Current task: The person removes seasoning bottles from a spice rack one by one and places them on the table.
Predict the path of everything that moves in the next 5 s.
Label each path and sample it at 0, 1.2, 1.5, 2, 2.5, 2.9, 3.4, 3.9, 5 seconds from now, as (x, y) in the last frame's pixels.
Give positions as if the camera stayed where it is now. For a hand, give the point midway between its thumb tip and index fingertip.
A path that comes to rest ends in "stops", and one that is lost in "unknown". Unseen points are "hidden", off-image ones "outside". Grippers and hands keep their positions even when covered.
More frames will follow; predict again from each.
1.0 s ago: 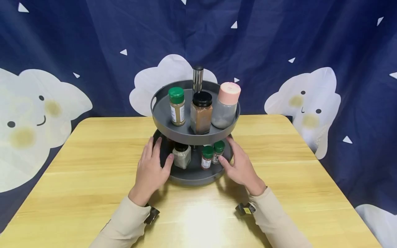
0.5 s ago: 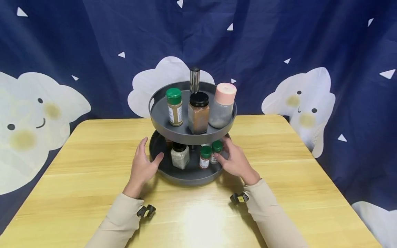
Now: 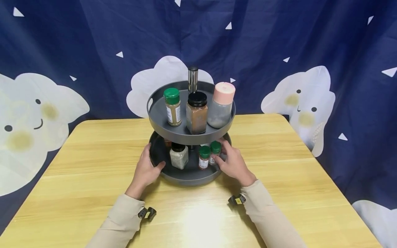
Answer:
small green-capped bottle of grey seasoning: (215, 152) (220, 154) (221, 156) (223, 155) (226, 152) (229, 149) (235, 145) (240, 144) (243, 147)
right hand: (213, 149) (219, 150) (220, 152) (222, 152) (225, 148) (228, 145) (235, 140) (241, 139) (244, 141)

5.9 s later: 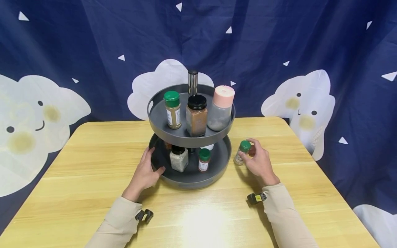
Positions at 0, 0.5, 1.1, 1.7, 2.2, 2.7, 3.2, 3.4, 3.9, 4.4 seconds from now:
right hand: (243, 147) (242, 147) (242, 147) (241, 149) (241, 148) (247, 142) (232, 145) (224, 149) (213, 154) (205, 156)

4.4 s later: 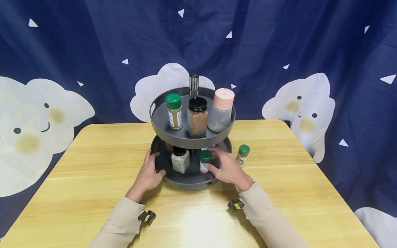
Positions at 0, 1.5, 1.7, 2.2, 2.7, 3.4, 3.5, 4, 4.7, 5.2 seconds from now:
small green-capped bottle of red seasoning: (205, 162) (206, 162) (206, 162) (208, 160) (211, 159) (218, 155) (220, 154) (228, 152) (237, 151) (245, 153)
right hand: (205, 157) (205, 159) (206, 159) (207, 157) (211, 156) (218, 152) (220, 151) (228, 150) (237, 149) (247, 148)

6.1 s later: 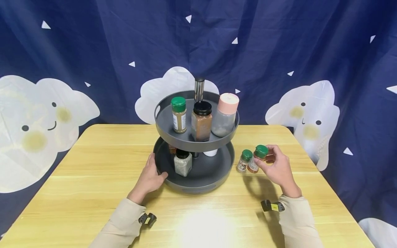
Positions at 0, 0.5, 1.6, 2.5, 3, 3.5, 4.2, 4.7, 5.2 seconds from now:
right hand: (260, 155) (261, 156) (259, 160) (258, 162) (258, 162) (259, 159) (271, 148) (267, 147) (256, 152)

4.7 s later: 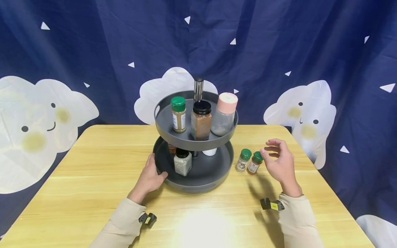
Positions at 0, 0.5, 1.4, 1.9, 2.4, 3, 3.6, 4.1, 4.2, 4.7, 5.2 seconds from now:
right hand: (265, 146) (255, 151) (232, 158) (215, 162) (201, 164) (190, 163) (184, 158) stops

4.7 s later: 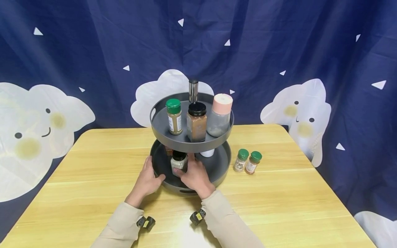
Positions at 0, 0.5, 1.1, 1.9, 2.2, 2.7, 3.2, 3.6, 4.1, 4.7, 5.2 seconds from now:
black-lidded square jar of white seasoning: (179, 163) (180, 163) (184, 162) (195, 161) (198, 161) (203, 160) (210, 158) (215, 157) (221, 155) (226, 153) (232, 155)
right hand: (179, 159) (180, 159) (185, 158) (195, 159) (197, 158) (202, 156) (210, 154) (215, 152) (221, 150) (227, 151) (233, 154)

